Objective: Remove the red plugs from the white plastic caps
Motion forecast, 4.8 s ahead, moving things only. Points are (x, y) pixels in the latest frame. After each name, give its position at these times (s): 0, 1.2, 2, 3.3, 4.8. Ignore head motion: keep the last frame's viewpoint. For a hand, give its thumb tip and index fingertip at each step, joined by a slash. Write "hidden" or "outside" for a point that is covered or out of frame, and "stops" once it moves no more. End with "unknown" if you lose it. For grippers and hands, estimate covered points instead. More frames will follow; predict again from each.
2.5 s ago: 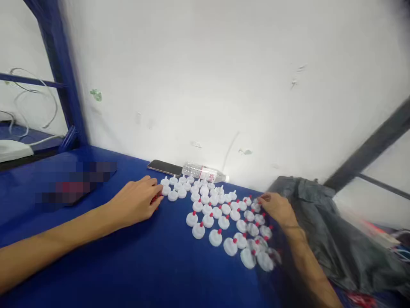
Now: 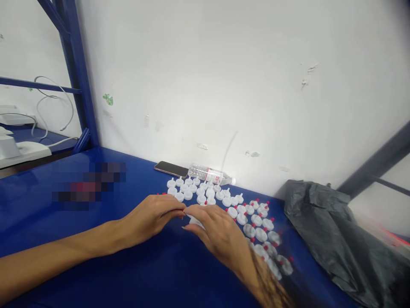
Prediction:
white plastic cap: hidden hidden (228, 200) (197, 216) (210, 200)
small red plug: hidden hidden hidden (185, 210) (207, 192)
left hand: (183, 213)/(184, 217) (166, 210)/(163, 210) (165, 209)/(156, 209) (182, 211)/(186, 211) (175, 223)/(173, 221)
right hand: (186, 229)/(182, 212) (225, 199)/(219, 193) (230, 196)/(225, 197) (196, 222)/(189, 214) (219, 207)/(203, 197)

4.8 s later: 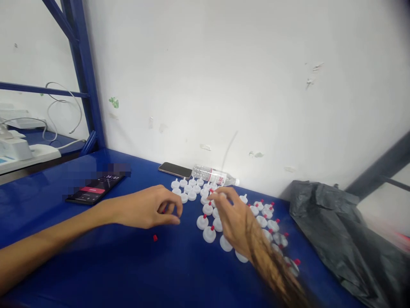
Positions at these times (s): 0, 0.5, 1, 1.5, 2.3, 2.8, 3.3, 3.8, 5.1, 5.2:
white plastic cap: (214, 200) (234, 197) hidden hidden hidden hidden hidden hidden hidden hidden
white plastic cap: hidden hidden hidden (238, 200) (201, 219) (196, 217) (199, 212) (238, 193) (244, 207) hidden
small red plug: (211, 192) (232, 190) hidden hidden hidden hidden hidden hidden hidden hidden
small red plug: (155, 238) (171, 226) (183, 217) (185, 215) (190, 214) (187, 214) (191, 209) (240, 186) hidden hidden
left hand: (180, 223)/(178, 221) (167, 229)/(166, 233) (180, 221)/(183, 223) (183, 216)/(185, 217) (187, 216)/(190, 216) (185, 214)/(185, 221) (188, 211)/(190, 214) (172, 199)/(168, 203) (171, 201)/(171, 204) (172, 202)/(171, 206)
right hand: (223, 207)/(207, 198) (235, 199)/(229, 195) (237, 200)/(230, 196) (240, 198)/(235, 194) (199, 225)/(190, 216) (200, 223)/(191, 223) (210, 219)/(191, 216) (244, 197)/(236, 187) (242, 197)/(236, 197) (244, 193)/(239, 192)

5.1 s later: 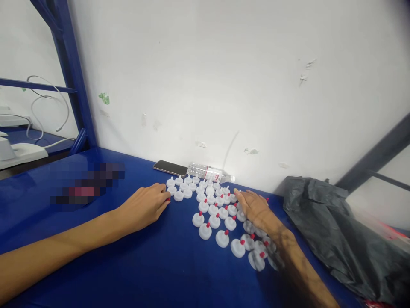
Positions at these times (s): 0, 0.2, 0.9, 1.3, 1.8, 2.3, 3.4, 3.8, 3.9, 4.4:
white plastic cap: hidden hidden (216, 197) (211, 203) (202, 209) (198, 217) (196, 219) (192, 220) (193, 221) (190, 225)
small red plug: hidden hidden hidden (173, 205) (180, 206) (186, 211) (188, 212) (183, 217) hidden hidden
left hand: (167, 200)/(167, 203) (168, 201)/(167, 205) (167, 207)/(181, 208) (170, 204)/(174, 207) (180, 210)/(181, 211) (191, 211)/(186, 211) (187, 211)/(187, 214) (182, 216)/(177, 228) (182, 219)/(176, 232) (179, 221)/(173, 232)
right hand: (238, 194)/(232, 194) (240, 190)/(235, 189) (217, 200)/(211, 193) (211, 205)/(204, 201) (204, 214)/(195, 205) (198, 220)/(188, 211) (194, 224)/(186, 218) (200, 227)/(190, 234) (199, 229)/(189, 236) (196, 233)/(188, 242)

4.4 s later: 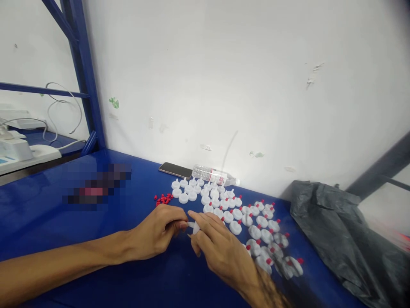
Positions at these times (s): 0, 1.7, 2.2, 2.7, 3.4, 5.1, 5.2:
white plastic cap: (195, 228) (245, 199) hidden hidden hidden hidden hidden
white plastic cap: hidden hidden (214, 193) (202, 195) (194, 205) (185, 223) (186, 223)
small red plug: hidden hidden hidden hidden (185, 203) (188, 215) (187, 216)
left hand: (184, 223)/(178, 234) (174, 204)/(171, 207) (179, 207)/(182, 210) (181, 200)/(191, 196) (183, 205)/(187, 206) (184, 213)/(189, 211) unknown
right hand: (201, 236)/(192, 244) (246, 196)/(243, 200) (218, 198)/(210, 195) (205, 199)/(197, 190) (197, 210)/(185, 197) (220, 195)/(215, 201) (219, 197)/(215, 205)

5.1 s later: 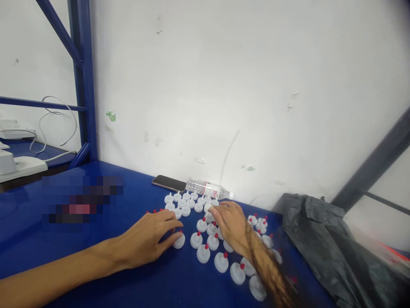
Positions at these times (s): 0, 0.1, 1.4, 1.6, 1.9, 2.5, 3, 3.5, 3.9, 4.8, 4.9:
white plastic cap: hidden (210, 215) (206, 213) (199, 218) (191, 224) (192, 223) (185, 227) (184, 223) (185, 219) (172, 227) (172, 227)
small red plug: hidden hidden (168, 210) (169, 210) (181, 215) (183, 218) (181, 217) (179, 217) (178, 216) (173, 220) (173, 220)
right hand: (214, 210)/(210, 216) (213, 212)/(210, 220) (206, 218)/(198, 201) (200, 223)/(189, 206) (192, 230)/(181, 213) (190, 229)/(183, 211) (189, 234)/(177, 217) (185, 233)/(171, 221) (208, 212)/(202, 211) (209, 219)/(203, 213) (209, 218)/(203, 212)

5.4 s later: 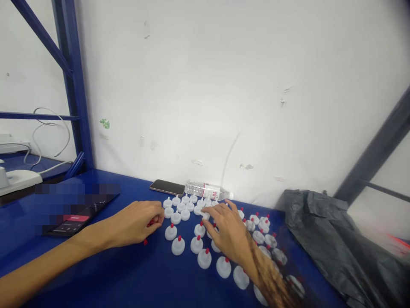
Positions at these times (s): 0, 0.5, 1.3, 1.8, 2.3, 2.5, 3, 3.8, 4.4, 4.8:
white plastic cap: (206, 216) (184, 229) (185, 226) (182, 229) (184, 216) (182, 221) (183, 232) (183, 232) (183, 232) hidden
white plastic cap: hidden hidden hidden hidden hidden hidden (217, 208) (206, 211) (190, 229) (186, 231)
small red plug: (156, 220) (175, 211) (178, 218) (176, 224) (176, 215) (176, 216) (185, 224) (185, 224) hidden hidden
left hand: (160, 220)/(157, 227) (177, 208)/(177, 213) (181, 216)/(181, 219) (177, 218)/(168, 238) (178, 215)/(176, 221) (177, 218)/(181, 219) (173, 214)/(179, 215) (160, 221)/(158, 225) (173, 224)/(175, 225) (177, 228)/(179, 227)
right hand: (206, 219)/(201, 212) (185, 236)/(181, 226) (187, 232)/(181, 222) (185, 237)/(176, 223) (196, 219)/(191, 211) (217, 206)/(211, 204) (218, 209)/(214, 206) (207, 216)/(202, 208) (195, 232)/(183, 228) (192, 235)/(179, 227)

